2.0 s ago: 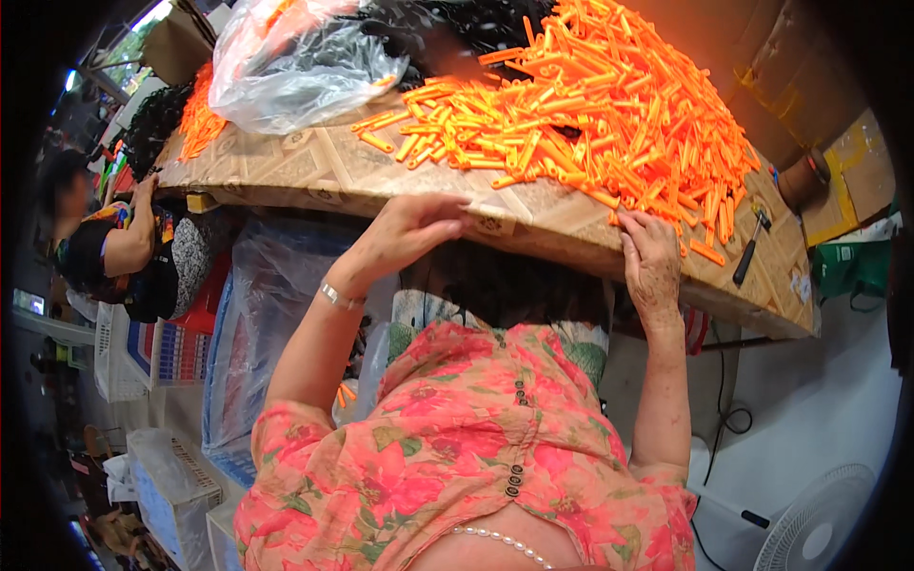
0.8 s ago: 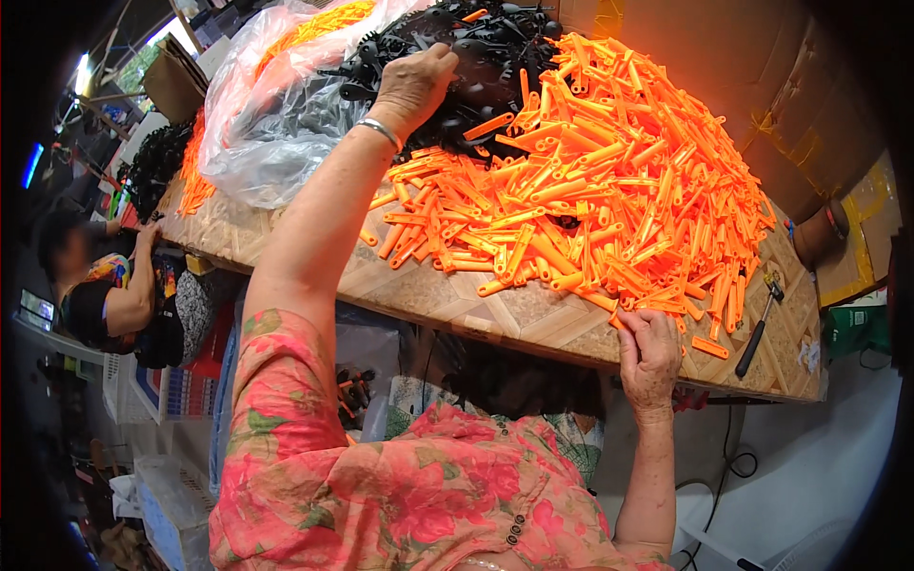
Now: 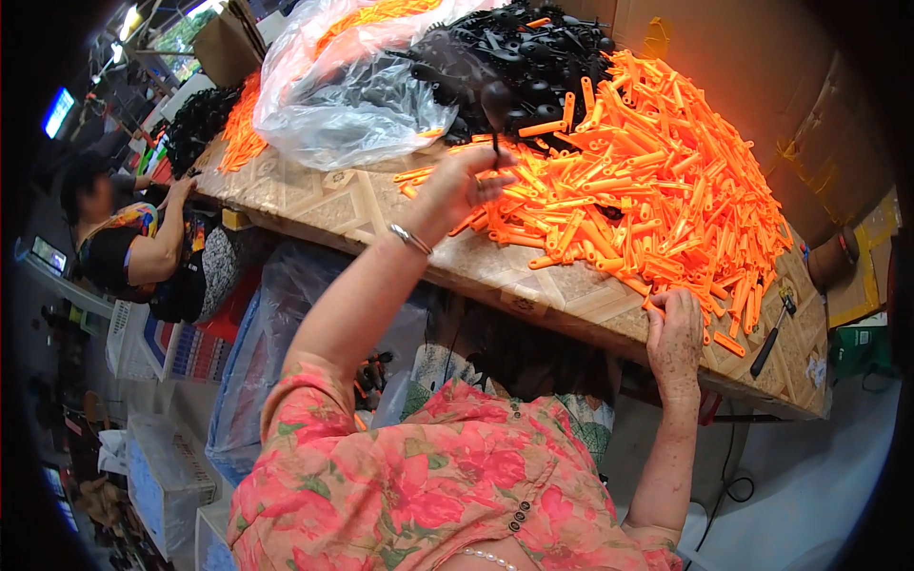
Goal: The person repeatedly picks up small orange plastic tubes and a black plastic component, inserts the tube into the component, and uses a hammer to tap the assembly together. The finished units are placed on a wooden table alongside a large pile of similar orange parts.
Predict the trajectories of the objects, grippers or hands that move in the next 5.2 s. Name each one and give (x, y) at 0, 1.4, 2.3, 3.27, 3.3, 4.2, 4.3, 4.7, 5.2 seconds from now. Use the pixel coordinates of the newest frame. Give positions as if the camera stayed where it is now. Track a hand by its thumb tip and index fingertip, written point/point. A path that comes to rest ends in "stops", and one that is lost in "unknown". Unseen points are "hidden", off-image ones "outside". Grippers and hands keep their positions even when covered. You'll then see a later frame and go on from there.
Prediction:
black plastic pasta server head: (496, 108) (572, 332) (555, 367) (548, 369) (549, 369) (544, 379) (542, 372) (556, 298) (519, 310)
orange plastic handle half: (650, 304) (594, 343) (586, 373) (583, 381) (584, 380) (563, 384) (570, 377) (602, 350) (567, 360)
left hand: (493, 150)/(506, 155) (557, 330)/(567, 335) (550, 367)/(558, 365) (548, 378)/(547, 367) (548, 378)/(548, 366) (544, 388)/(562, 380) (547, 390)/(567, 371) (552, 333)/(544, 315) (559, 336)/(568, 336)
right hand: (655, 309)/(660, 301) (597, 349)/(595, 332) (574, 378)/(571, 362) (567, 378)/(571, 377) (568, 377)/(573, 376) (576, 380)/(578, 371) (578, 373)/(582, 365) (596, 352)/(604, 347) (572, 359)/(575, 348)

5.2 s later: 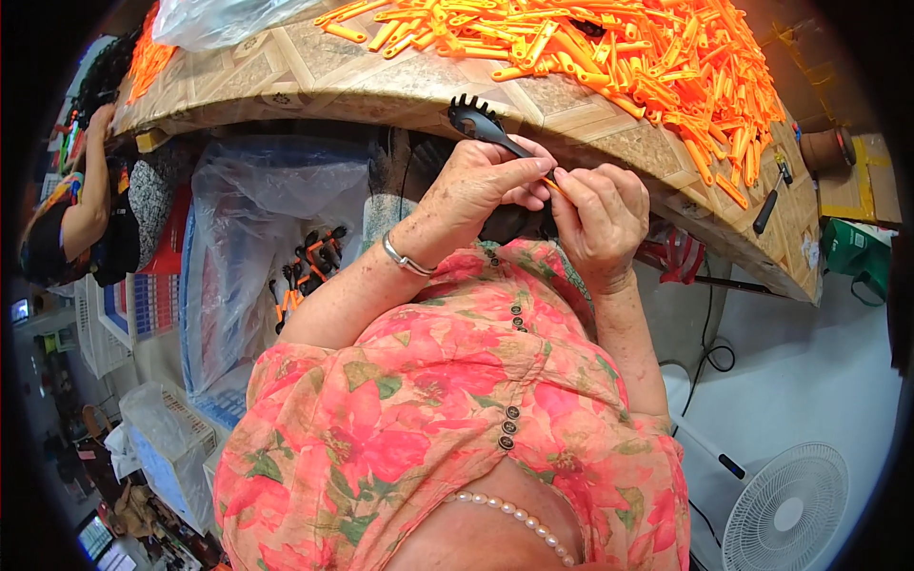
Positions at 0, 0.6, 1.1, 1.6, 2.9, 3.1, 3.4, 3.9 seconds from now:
black plastic pasta server head: (486, 128) (495, 128) (505, 106) (497, 89) (458, 115) stops
orange plastic handle half: (554, 187) (550, 187) (568, 174) (557, 164) (560, 162) (559, 157) (553, 157) (560, 162)
left hand: (541, 156)/(551, 158) (542, 178)/(546, 172) (545, 165)/(569, 154) (531, 143)/(547, 144) (516, 139)/(528, 129) (511, 132)/(522, 122) (508, 130)/(521, 123) (516, 132)/(529, 127)
right hand: (559, 186)/(564, 170) (543, 192)/(546, 200) (568, 184)/(560, 195) (557, 177)/(559, 162) (607, 153)/(614, 131) (665, 112)/(668, 90) (662, 108)/(670, 95) (663, 119)/(672, 109)

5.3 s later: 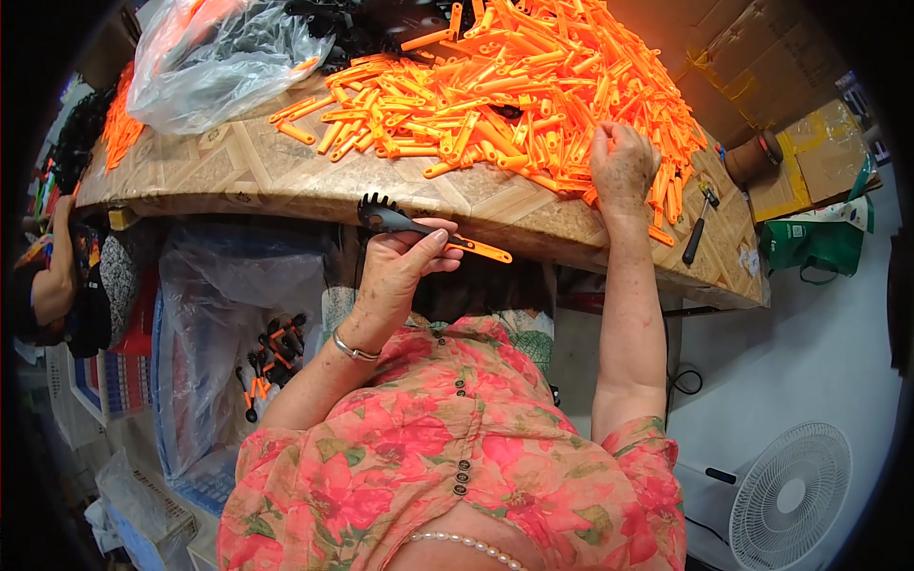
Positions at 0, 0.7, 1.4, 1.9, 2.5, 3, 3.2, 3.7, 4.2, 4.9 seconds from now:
black plastic pasta server head: (391, 220) (399, 212) (412, 222) (415, 229) (425, 249) (428, 252) (429, 253) (437, 293) (464, 287) (460, 261)
orange plastic handle half: (481, 248) (489, 243) (495, 254) (498, 259) (512, 274) (510, 269) (511, 270) (517, 274) (507, 221) (491, 198)
orange plastic handle half: hidden (515, 215) (495, 248) (500, 255) (511, 271) (510, 274) (508, 275) (518, 282) (506, 220) (490, 196)
left hand: (440, 232)/(450, 224) (450, 227)/(461, 216) (462, 241)/(474, 227) (478, 264)/(483, 238) (489, 280)/(492, 255) (491, 283)/(494, 255) (490, 280)/(495, 256) (500, 287)/(508, 248) (486, 263)/(497, 240) (473, 239)/(480, 224)
right hand: (598, 130)/(604, 128) (545, 224)/(525, 207) (515, 260)/(514, 243) (512, 269)/(513, 249) (503, 276)/(508, 255) (502, 276)/(503, 267) (501, 275)/(503, 268) (511, 279)/(515, 269) (514, 244)/(505, 224) (682, 221)/(698, 213)

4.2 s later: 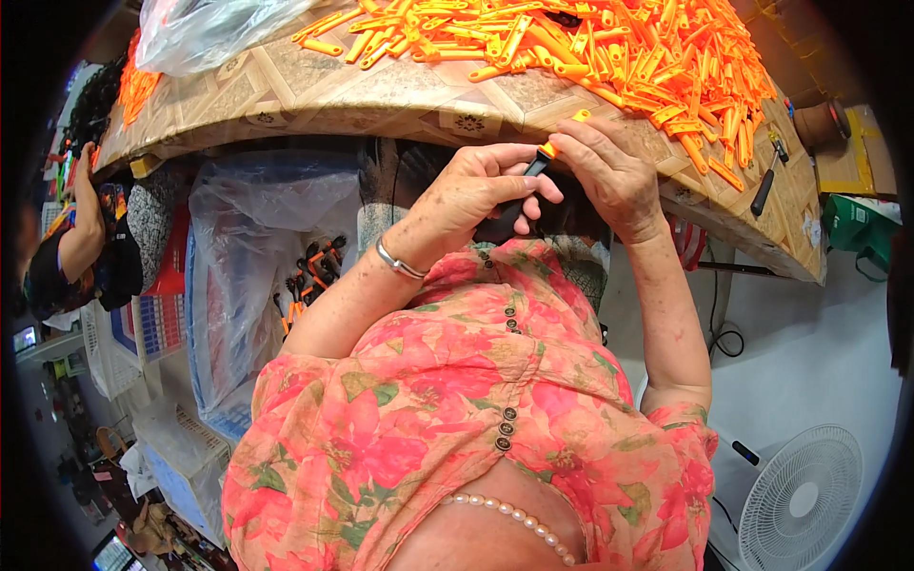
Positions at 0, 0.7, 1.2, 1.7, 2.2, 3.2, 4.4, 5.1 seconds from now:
black plastic pasta server head: (514, 204) (510, 176) (508, 177) (508, 176) (509, 172) (510, 172) (511, 171) (502, 194)
orange plastic handle half: (566, 134) (548, 109) (548, 108) (541, 113) (541, 104) (538, 98) (537, 96) (531, 102)
orange plastic handle half: (564, 133) (546, 106) (546, 106) (540, 110) (539, 101) (536, 95) (535, 93) (529, 100)
small hammer with black grip: (771, 170) (768, 167) (675, 160) (590, 160) (602, 151) (588, 157) (589, 145) (618, 150)
left hand: (541, 178)/(553, 155) (526, 151)/(535, 137) (529, 150)/(540, 141) (531, 145)/(538, 138) (528, 138)/(541, 137) (527, 136)/(542, 139) (527, 133)/(542, 137) (520, 149)/(535, 145)
right hand: (572, 161)/(563, 138) (750, 170)/(766, 165) (675, 210)/(680, 167) (610, 210)/(605, 155) (614, 207)/(614, 152) (610, 209)/(609, 153) (606, 194)/(601, 142) (623, 212)/(623, 158)

